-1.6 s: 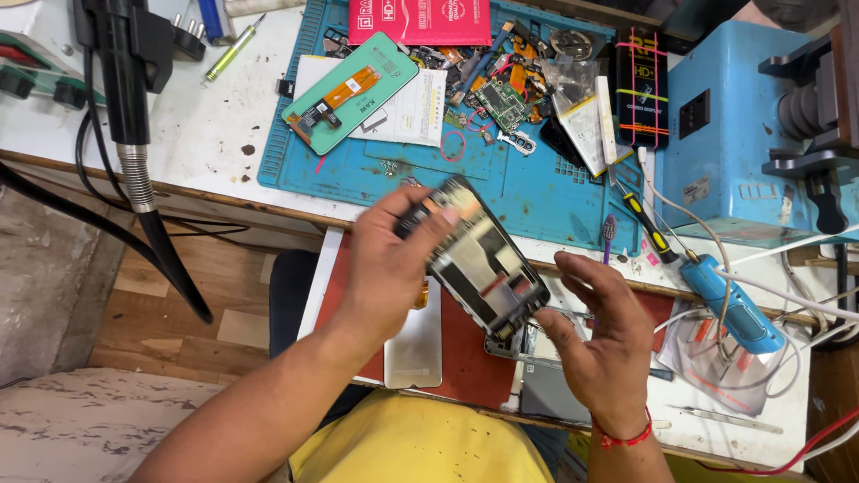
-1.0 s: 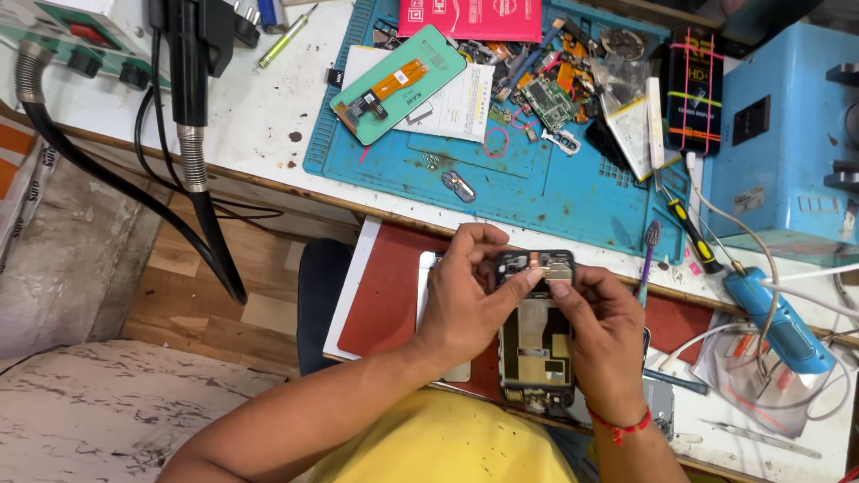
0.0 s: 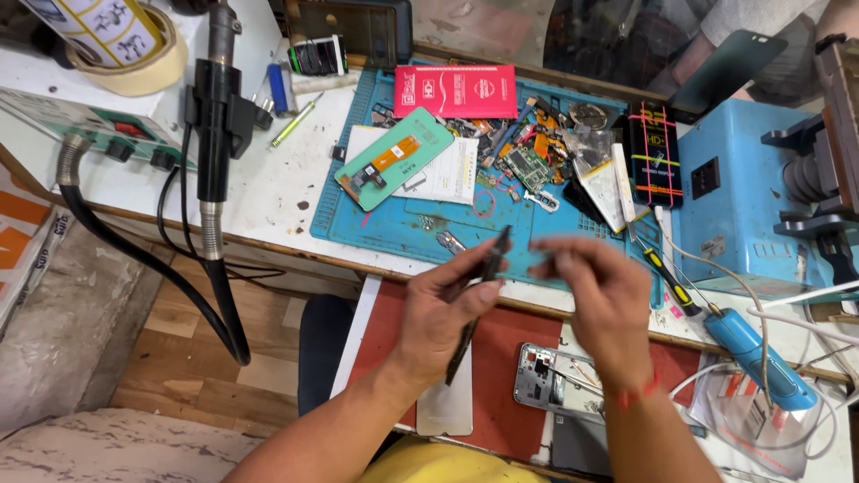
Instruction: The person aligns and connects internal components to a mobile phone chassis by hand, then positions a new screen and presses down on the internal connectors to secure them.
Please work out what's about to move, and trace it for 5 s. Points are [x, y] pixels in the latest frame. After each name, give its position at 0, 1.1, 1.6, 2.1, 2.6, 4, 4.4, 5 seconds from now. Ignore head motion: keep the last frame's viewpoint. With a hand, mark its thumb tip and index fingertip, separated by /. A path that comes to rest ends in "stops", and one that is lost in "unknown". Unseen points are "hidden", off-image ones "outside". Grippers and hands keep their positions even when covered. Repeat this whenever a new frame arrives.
black phone chassis: [478, 302] [391, 294] [432, 305] [431, 305] [439, 269] [473, 276] [462, 269] [471, 275]
replacement screen with green backing: [395, 158] [474, 148] [616, 233] [603, 236] [671, 272] [611, 303] [596, 310] [588, 306]
left hand: [491, 289]/[495, 245] [365, 273]/[400, 230] [414, 286]/[445, 244] [415, 286]/[444, 243] [417, 269]/[422, 208] [478, 306]/[467, 238] [468, 295]/[454, 231] [477, 304]/[465, 239]
right hand: [555, 254]/[539, 240] [513, 149]/[526, 105] [615, 205]/[651, 190] [600, 244]/[588, 174] [666, 272]/[669, 214] [547, 334]/[620, 246] [533, 343]/[608, 251] [517, 355]/[576, 259]

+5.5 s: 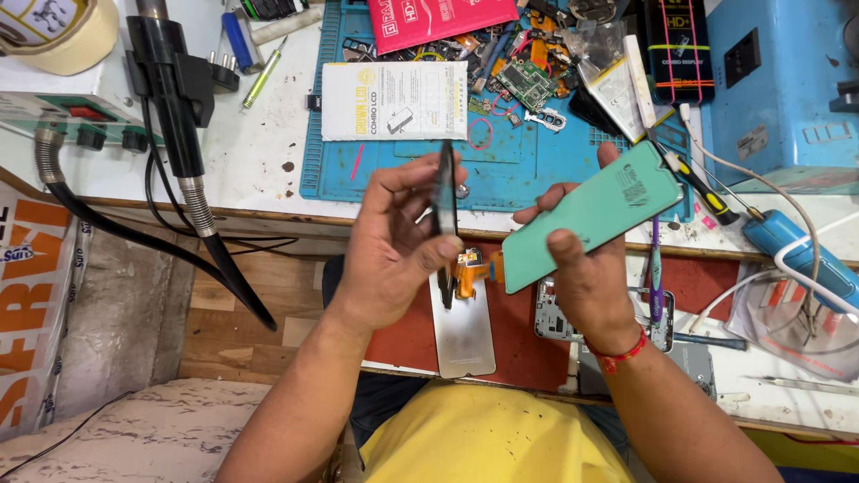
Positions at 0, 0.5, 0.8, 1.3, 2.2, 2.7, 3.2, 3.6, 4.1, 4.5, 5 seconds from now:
black phone chassis: [446, 221] [420, 229] [415, 234] [411, 235] [425, 239] [430, 226] [419, 246] [420, 253] [447, 231] [482, 235] [455, 234]
replacement screen with green backing: [591, 216] [596, 215] [582, 235] [589, 221] [496, 230] [444, 224] [420, 243] [423, 250] [451, 231] hidden hidden
phone motherboard: hidden hidden hidden hidden hidden hidden hidden hidden hidden [461, 172] [434, 180]
left hand: [454, 243]/[433, 173] [420, 227]/[394, 176] [399, 227]/[371, 185] [381, 218]/[358, 191] [425, 244]/[395, 195] [445, 258]/[419, 204] [384, 215]/[388, 186] [379, 216]/[398, 179] [392, 190]/[414, 182] [433, 213]/[424, 183] [443, 231]/[441, 214]
right hand: [551, 239]/[604, 150] [571, 241]/[620, 147] [565, 256]/[615, 172] [573, 246]/[626, 159] [457, 281]/[507, 191] [416, 297]/[453, 226] [461, 353]/[442, 254] [471, 335]/[443, 271] [474, 292]/[468, 248] [471, 308]/[503, 247] [507, 318]/[507, 260]

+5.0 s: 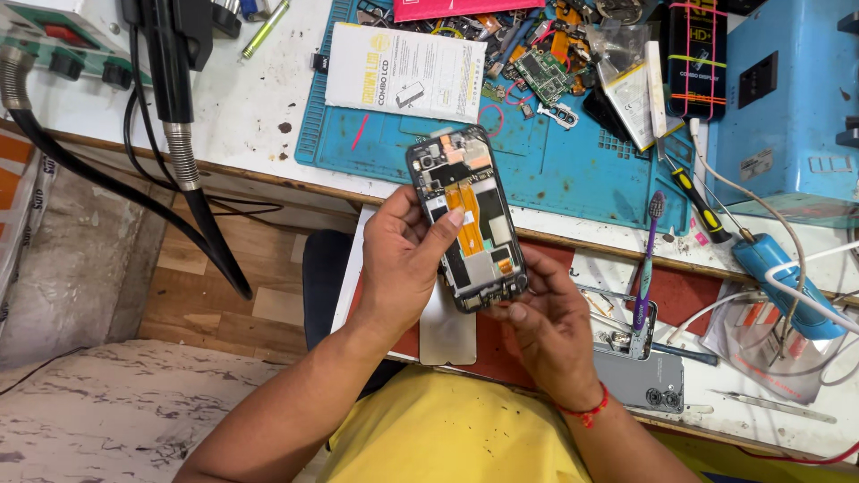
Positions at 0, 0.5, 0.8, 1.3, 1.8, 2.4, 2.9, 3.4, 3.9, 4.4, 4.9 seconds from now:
black phone chassis: [467, 220] [513, 283] [524, 294] [532, 285] [541, 277] [543, 270] [543, 273] stops
phone motherboard: [452, 161] [518, 228] [533, 242] [543, 222] [551, 213] [554, 205] [559, 208] [559, 214] stops
left hand: [457, 215]/[455, 198] [503, 281]/[505, 256] [515, 292]/[519, 265] [527, 281]/[533, 253] [533, 275]/[538, 245] [530, 263]/[539, 235] [536, 270]/[544, 242] [535, 265]/[544, 244] [535, 270]/[544, 246] [537, 276]/[544, 251] [533, 271]/[545, 241]
right hand: [510, 312]/[514, 253] [531, 280]/[560, 230] [530, 280]/[543, 253] [552, 276]/[556, 262] [560, 265]/[562, 255] [559, 258]/[561, 246] [551, 251]/[563, 238] [553, 253]/[585, 215] [552, 257]/[557, 245] [549, 262]/[555, 249] [564, 263]/[606, 207]

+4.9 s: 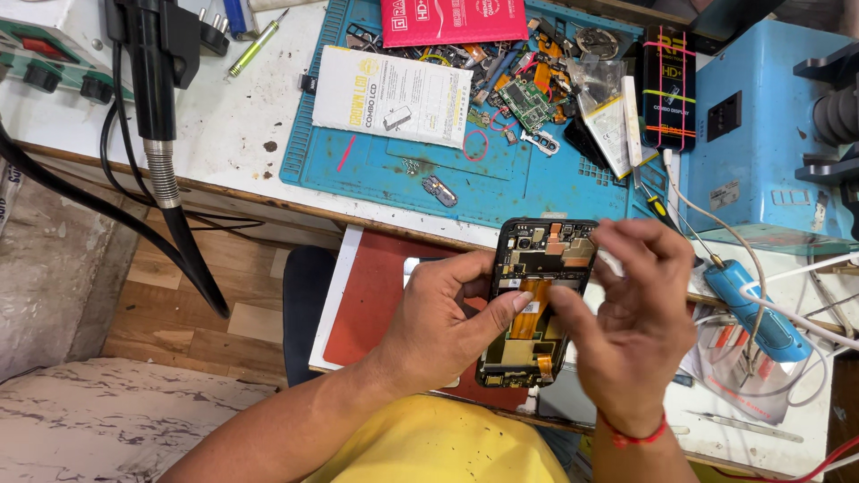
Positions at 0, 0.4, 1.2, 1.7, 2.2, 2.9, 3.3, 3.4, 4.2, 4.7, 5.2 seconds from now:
black phone chassis: [534, 305] [540, 306] [527, 320] [505, 323] [498, 315] [504, 321] [505, 321] [505, 321] [508, 321] [514, 328] [514, 337]
phone motherboard: [548, 248] [554, 254] [546, 264] [518, 267] [510, 258] [515, 270] [515, 269] [514, 268] [517, 270] [524, 278] [526, 288]
left hand: [523, 298]/[535, 268] [528, 302]/[538, 277] [509, 296]/[529, 280] [482, 289]/[520, 269] [478, 280]/[514, 263] [492, 320]/[510, 272] [495, 317]/[509, 273] [498, 316]/[509, 273] [502, 311]/[510, 273] [506, 320]/[516, 285] [506, 324]/[517, 291]
right hand: [554, 291]/[596, 239] [552, 279]/[597, 217] [543, 290]/[581, 237] [517, 306]/[525, 292] [519, 325]/[518, 300] [512, 306]/[517, 295] [513, 306]/[519, 294] [512, 305]/[520, 294] [513, 307]/[532, 288] [526, 301]/[552, 244] [525, 308]/[555, 260]

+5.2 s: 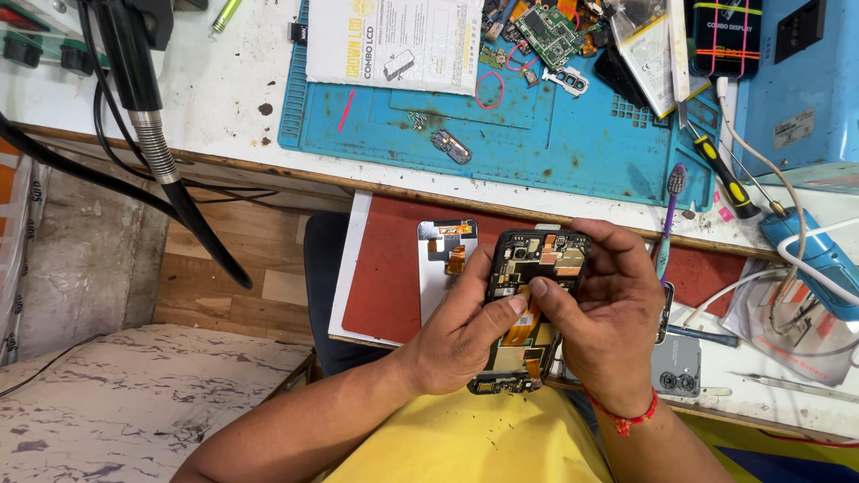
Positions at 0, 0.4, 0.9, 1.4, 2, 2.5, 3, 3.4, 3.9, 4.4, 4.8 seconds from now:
black phone chassis: [528, 311] [527, 315] [528, 321] [525, 328] [519, 322] [522, 321] [528, 326] [492, 287] [504, 305] stops
phone motherboard: [541, 258] [542, 260] [545, 270] [538, 274] [528, 269] [532, 272] [541, 279] [490, 222] [517, 246] [508, 243] [507, 241]
left hand: [517, 298]/[532, 260] [518, 299]/[531, 265] [527, 318]/[528, 278] [510, 333]/[522, 270] [517, 318]/[521, 266] [523, 318]/[524, 275] [526, 337]/[527, 275] [443, 222]/[530, 230] [464, 250]/[528, 249] [465, 250]/[521, 249] [466, 250]/[517, 244]
right hand: [539, 280]/[575, 224] [539, 285]/[574, 227] [538, 293]/[577, 237] [526, 303]/[568, 242] [550, 309]/[583, 260] [542, 303]/[572, 274] [543, 308]/[592, 245] [519, 343]/[524, 312] [517, 319]/[504, 284] [508, 327]/[496, 293] [511, 327]/[497, 287]

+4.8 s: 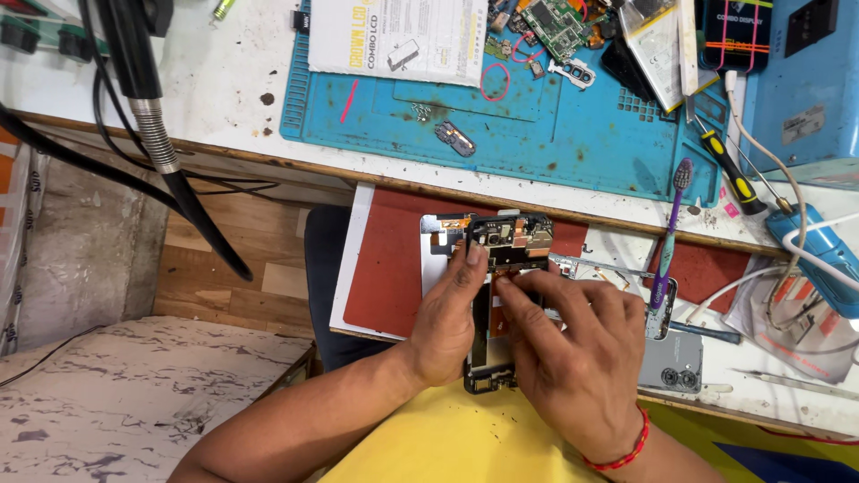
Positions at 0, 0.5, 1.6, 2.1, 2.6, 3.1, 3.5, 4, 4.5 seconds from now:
black phone chassis: [503, 303] [502, 332] stops
phone motherboard: [513, 237] [514, 275] [530, 293] [530, 297] [529, 285] [530, 289] stops
left hand: [471, 246]/[523, 240] [481, 270]/[539, 277] [497, 298]/[542, 295] [508, 301]/[514, 305] [487, 302]/[518, 284] [489, 305]/[519, 288] [492, 308]/[521, 284] [494, 311]/[524, 282] [502, 314]/[529, 288]
right hand: [516, 323]/[503, 283] [549, 283]/[544, 245] [564, 297]/[626, 265] [562, 298]/[565, 273] [554, 310]/[572, 278] [572, 294]/[568, 276] [574, 290]/[570, 273] [573, 290]/[565, 273] [574, 287]/[577, 272]

